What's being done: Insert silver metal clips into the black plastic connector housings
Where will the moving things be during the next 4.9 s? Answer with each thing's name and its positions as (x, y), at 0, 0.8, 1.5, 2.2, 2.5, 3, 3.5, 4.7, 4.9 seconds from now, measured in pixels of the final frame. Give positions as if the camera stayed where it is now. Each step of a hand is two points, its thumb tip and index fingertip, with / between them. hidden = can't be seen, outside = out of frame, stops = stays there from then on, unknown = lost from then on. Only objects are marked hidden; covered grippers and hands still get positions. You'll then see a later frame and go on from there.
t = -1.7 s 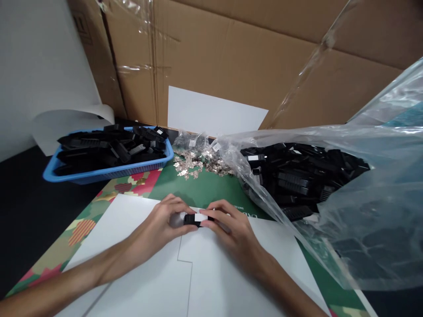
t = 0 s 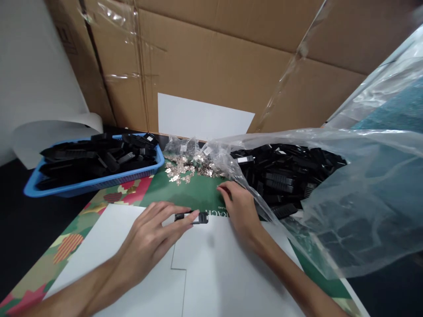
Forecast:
black plastic connector housing: (192, 217) (188, 214) (188, 224) (183, 229) (183, 213) (182, 218) (179, 207) (180, 221) (184, 216)
small silver metal clip: (217, 188) (204, 216) (204, 224) hidden hidden hidden hidden hidden hidden
left hand: (182, 225)/(199, 214) (195, 223)/(200, 214) (193, 232)/(193, 219) (191, 235)/(200, 231) (189, 209)/(191, 219) (190, 216)/(191, 223) (184, 203)/(184, 203) (182, 200)/(175, 205) (187, 209)/(192, 210)
right hand: (220, 188)/(217, 192) (211, 219)/(204, 219) (203, 235)/(205, 219) (200, 232)/(199, 227) (213, 215)/(198, 207) (201, 224)/(193, 210) (201, 194)/(190, 189) (207, 217)/(200, 215) (205, 216)/(198, 216)

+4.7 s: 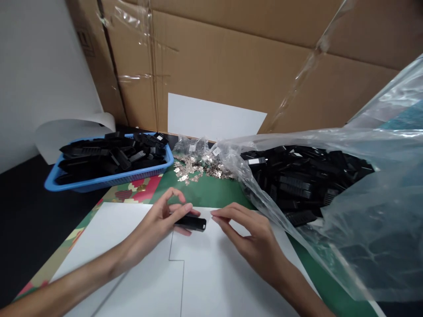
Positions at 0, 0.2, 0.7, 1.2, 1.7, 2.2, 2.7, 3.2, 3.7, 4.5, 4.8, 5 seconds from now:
black plastic connector housing: (190, 223) (194, 217) (192, 225) (191, 223) (193, 227) (193, 230) (193, 232) (194, 235) (194, 237) (188, 219) (193, 222) (293, 171)
small silver metal clip: (211, 216) (210, 216) (209, 217) (206, 215) (210, 220) (208, 223) (207, 225) (207, 227) (207, 228) hidden hidden hidden
left hand: (193, 201)/(185, 205) (197, 210)/(202, 212) (200, 233)/(199, 220) (195, 229)/(195, 220) (189, 236)/(199, 219) (191, 238)/(204, 222) (191, 239)/(208, 224) (189, 242)/(206, 227) (192, 243)/(205, 229) (196, 219)/(191, 224) (200, 214)/(198, 217) (191, 201)/(188, 197)
right hand: (219, 220)/(211, 218) (216, 219)/(209, 218) (213, 218)/(209, 218) (211, 217)/(203, 222) (211, 219)/(207, 222) (208, 221)/(207, 226) (207, 224)/(205, 225) (205, 225)/(205, 228) (205, 227)/(207, 228) (209, 229)/(199, 225) (209, 232)/(209, 223) (283, 178)/(306, 166)

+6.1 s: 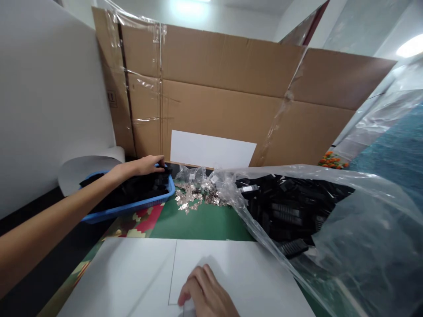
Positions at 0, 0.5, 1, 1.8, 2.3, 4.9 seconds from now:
black plastic connector housing: (161, 166) (179, 175) (179, 221) (189, 251) (186, 249) (179, 231)
flat silver-white strip: hidden hidden (171, 302) (181, 280) (192, 264) hidden
left hand: (167, 169)/(165, 167) (178, 172)/(179, 178) (178, 215)/(177, 222) (184, 257)/(193, 242) (187, 265)/(194, 241) (185, 236)/(177, 230)
right hand: outside/(181, 300) outside/(179, 303) (188, 296)/(177, 310) (190, 285)/(182, 283) (200, 278)/(189, 257) outside/(189, 301)

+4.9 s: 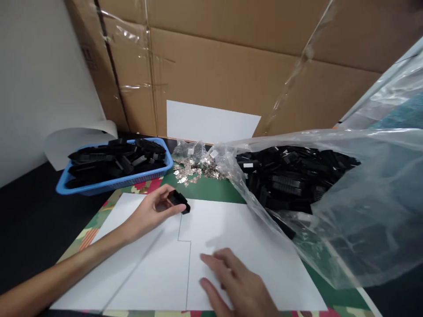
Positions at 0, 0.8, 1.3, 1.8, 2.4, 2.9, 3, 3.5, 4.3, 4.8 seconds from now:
black plastic connector housing: (178, 202) (183, 210) (187, 227) (187, 233) (185, 226) (185, 234) (187, 233) (186, 225) (186, 224) (184, 222)
flat silver-white strip: hidden (199, 223) (207, 220) (204, 223) (202, 229) (189, 237) (189, 237) (188, 227) (187, 224) hidden
left hand: (184, 205)/(176, 201) (184, 218)/(190, 206) (186, 235)/(190, 221) (185, 239)/(185, 228) (190, 216)/(189, 231) (192, 218)/(187, 243) (193, 218)/(188, 243) (191, 212)/(190, 229) (189, 210)/(190, 228) (187, 227)/(190, 214)
right hand: (195, 279)/(190, 258) (204, 228)/(199, 228) (211, 227)/(210, 220) (210, 230)/(207, 220) (208, 235)/(202, 226) (200, 241)/(189, 232) (199, 241)/(189, 230) (214, 186)/(214, 185) (223, 187)/(218, 183) (218, 223)/(215, 224)

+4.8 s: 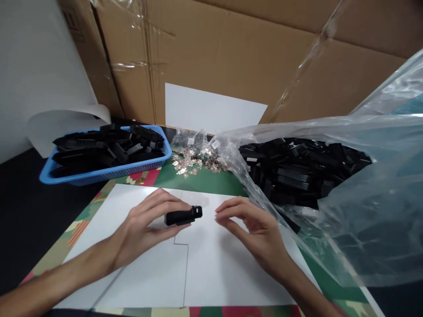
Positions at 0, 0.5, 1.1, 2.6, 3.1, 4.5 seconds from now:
black plastic connector housing: (184, 216) (188, 222) (189, 224) (177, 217) (174, 191) (179, 212)
small silver metal clip: (216, 217) (215, 219) (207, 223) hidden hidden hidden
left hand: (188, 221)/(191, 208) (191, 232)/(192, 215) (189, 235)/(194, 216) (186, 211)/(194, 215) (173, 191)/(173, 177) (182, 217)/(189, 206)
right hand: (221, 218)/(219, 219) (220, 227)/(219, 217) (227, 238)/(207, 233) (206, 225)/(191, 210) (186, 190)/(181, 179) (205, 208)/(192, 198)

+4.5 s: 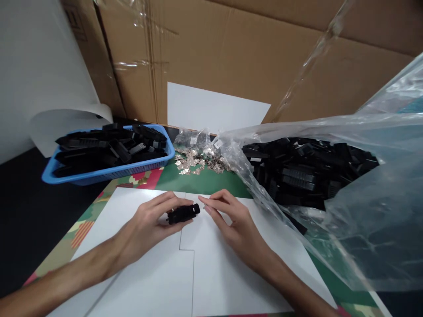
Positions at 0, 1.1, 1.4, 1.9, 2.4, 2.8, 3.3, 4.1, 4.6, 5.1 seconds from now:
black plastic connector housing: (183, 213) (184, 219) (185, 223) (185, 226) (184, 226) (185, 226) (185, 228) (187, 230) (182, 209) (179, 214)
small silver metal clip: (203, 204) (201, 209) (203, 213) (201, 216) (199, 218) (199, 218) (199, 220) (200, 221) hidden hidden
left hand: (186, 218)/(193, 206) (181, 223)/(188, 211) (180, 227)/(191, 216) (177, 229)/(194, 215) (180, 227)/(198, 215) (179, 228)/(196, 219) (178, 229)/(196, 219) (178, 231)/(198, 219) (193, 207)/(189, 208) (192, 212)/(187, 214)
right hand: (209, 209)/(196, 199) (203, 210)/(197, 209) (204, 213)/(198, 214) (199, 215)/(198, 217) (200, 218)/(197, 219) (200, 217)/(197, 219) (199, 217)/(197, 221) (195, 223)/(200, 222) (202, 221)/(198, 205) (206, 225)/(194, 217)

